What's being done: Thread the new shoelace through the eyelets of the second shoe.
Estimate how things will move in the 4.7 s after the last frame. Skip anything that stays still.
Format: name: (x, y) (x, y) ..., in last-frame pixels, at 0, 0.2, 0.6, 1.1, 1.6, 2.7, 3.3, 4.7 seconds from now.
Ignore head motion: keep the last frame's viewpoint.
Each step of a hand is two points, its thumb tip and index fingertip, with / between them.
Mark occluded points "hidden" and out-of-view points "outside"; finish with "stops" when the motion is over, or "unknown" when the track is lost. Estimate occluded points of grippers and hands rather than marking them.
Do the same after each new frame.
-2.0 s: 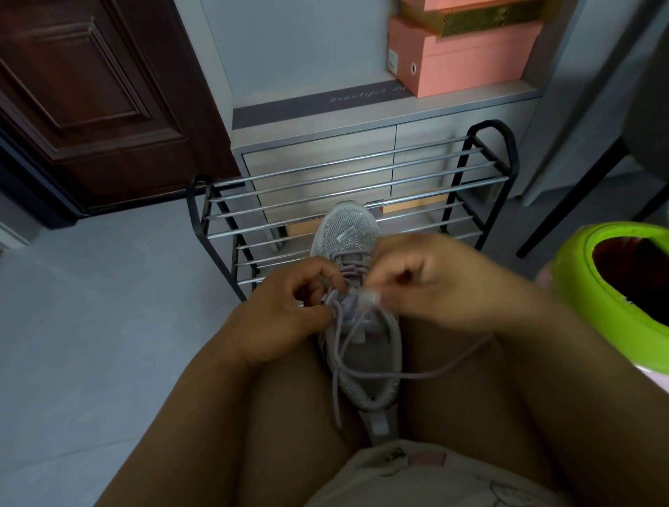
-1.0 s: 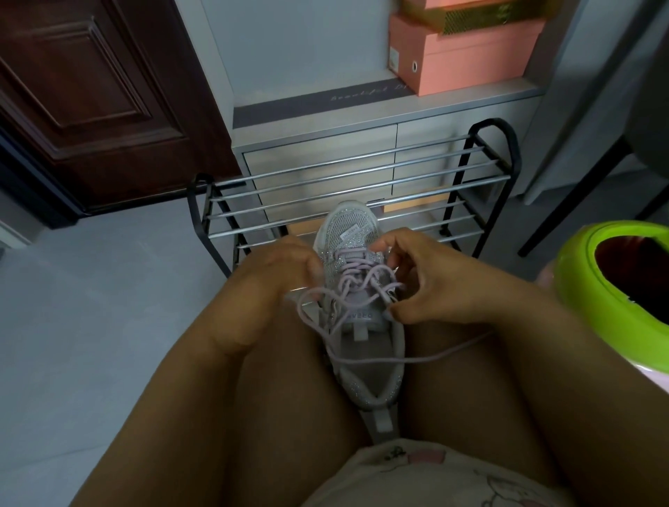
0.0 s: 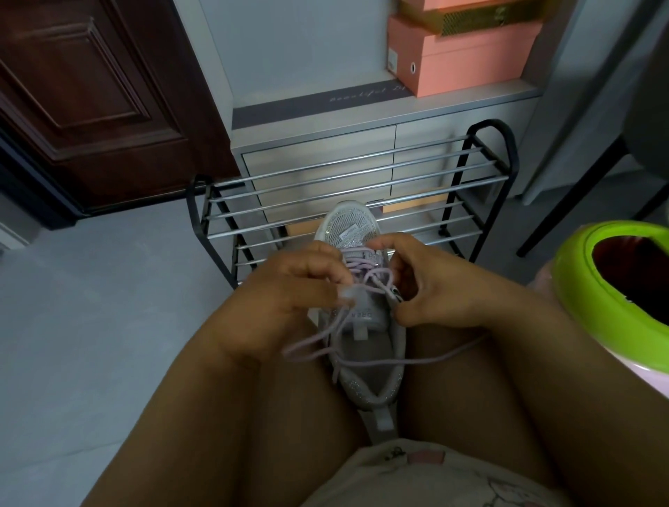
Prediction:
grey-white sneaker: (361, 314) (360, 317) (372, 324) (361, 317) stops
pale lilac shoelace: (363, 282) (366, 281) (376, 284) (365, 289) (357, 288) (359, 278) (357, 281) (364, 301)
left hand: (359, 301)/(360, 301) (375, 281)/(349, 312) (374, 300)/(372, 315) (364, 278)/(350, 285) (323, 297)/(333, 282) (335, 312)/(348, 315) (345, 335)/(340, 335) (331, 281)/(325, 253)
right hand: (388, 318)/(364, 241) (386, 319)/(358, 240) (387, 321)/(359, 244) (389, 316)/(365, 269) (401, 316)/(376, 289) (400, 315)/(392, 312) (393, 342)/(380, 328) (403, 340)/(414, 341)

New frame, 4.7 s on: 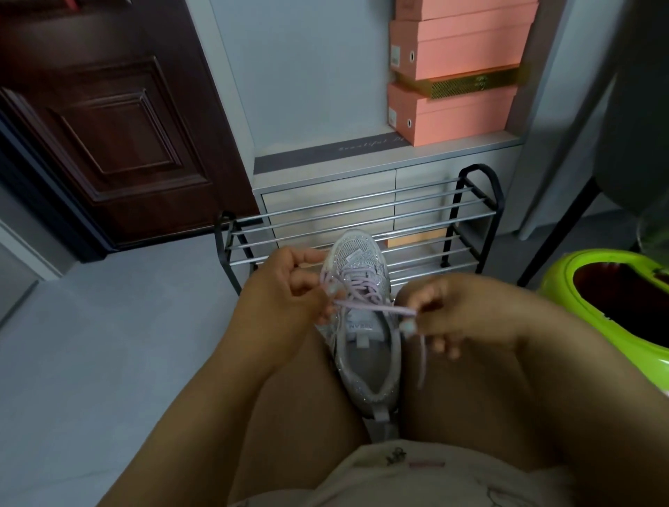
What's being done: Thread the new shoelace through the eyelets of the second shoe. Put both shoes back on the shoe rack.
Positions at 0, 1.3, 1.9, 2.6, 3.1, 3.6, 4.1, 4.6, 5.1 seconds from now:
grey-white sneaker: (363, 327) (362, 323) (364, 324) (362, 323) (359, 323) (346, 337) (331, 346) (342, 367) (344, 368)
pale lilac shoelace: (361, 296) (361, 301) (359, 299) (359, 299) (354, 292) (338, 291) (326, 314) (338, 338) (342, 340)
left hand: (336, 284)/(332, 262) (361, 365)/(383, 365) (352, 315)/(336, 308) (340, 327)/(351, 285) (337, 307)/(335, 296) (311, 297)/(314, 307) (305, 325)/(308, 333) (324, 353)/(322, 357) (327, 363)/(330, 365)
right hand: (395, 334)/(403, 335) (396, 371)/(367, 371) (375, 306)/(375, 283) (386, 327)/(359, 292) (379, 303)/(366, 290) (356, 297)/(350, 286) (349, 308)/(352, 315) (400, 316)/(400, 331) (410, 324)/(415, 347)

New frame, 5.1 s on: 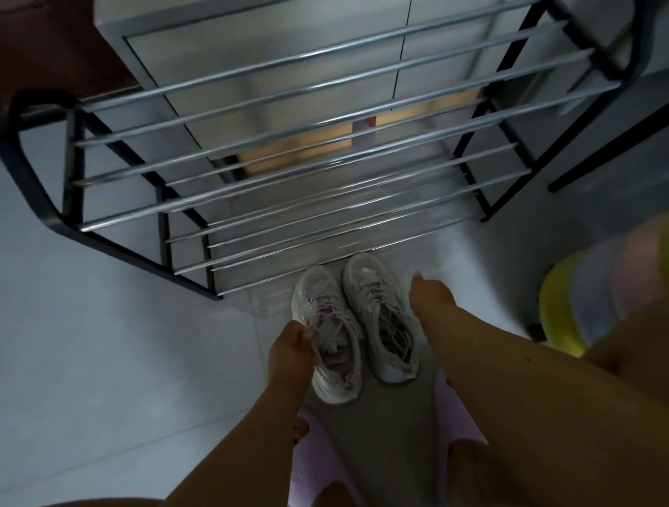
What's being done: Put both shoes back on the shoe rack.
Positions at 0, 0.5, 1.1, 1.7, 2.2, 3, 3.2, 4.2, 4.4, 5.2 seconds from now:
grey-white sneaker: (329, 335) (332, 335) (331, 331) (333, 330) (340, 323) (344, 350) (337, 355) (259, 134) (265, 92) (276, 96)
grey-white sneaker: (380, 318) (380, 318) (383, 322) (381, 325) (386, 320) (400, 327) (401, 320) (393, 107) (384, 67) (368, 80)
pale lilac shoelace: (326, 314) (324, 315) (326, 310) (331, 310) (338, 300) (342, 324) (338, 330) outside outside (255, 5)
left hand: (305, 339)/(311, 346) (309, 340)/(311, 347) (301, 308)/(313, 326) (306, 307)/(316, 315) (318, 302)/(306, 298) (323, 324)/(300, 311) (316, 327)/(299, 304) (192, 37)/(226, 38) (197, 4)/(231, 17) (243, 23)/(267, 61)
right hand: (421, 272)/(423, 296) (409, 274)/(418, 296) (404, 278)/(405, 305) (393, 284)/(393, 311) (405, 286)/(398, 310) (422, 285)/(420, 302) (434, 281)/(421, 293) outside/(388, 66) outside/(379, 26) outside/(357, 44)

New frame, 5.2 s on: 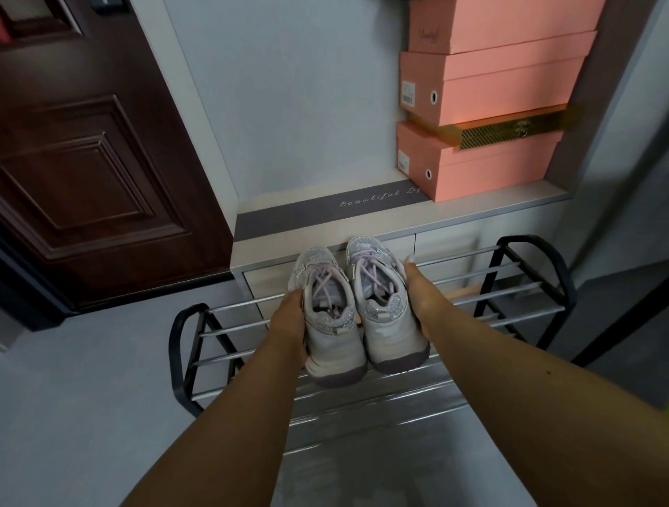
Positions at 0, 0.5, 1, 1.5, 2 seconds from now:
left hand: (315, 285)/(325, 294) (310, 287)/(323, 293) (305, 290)/(322, 303) (309, 294)/(321, 310) (287, 290)/(305, 305)
right hand: (406, 257)/(378, 286) (411, 258)/(380, 288) (412, 260)/(382, 287) (414, 266)/(384, 293) (420, 267)/(396, 297)

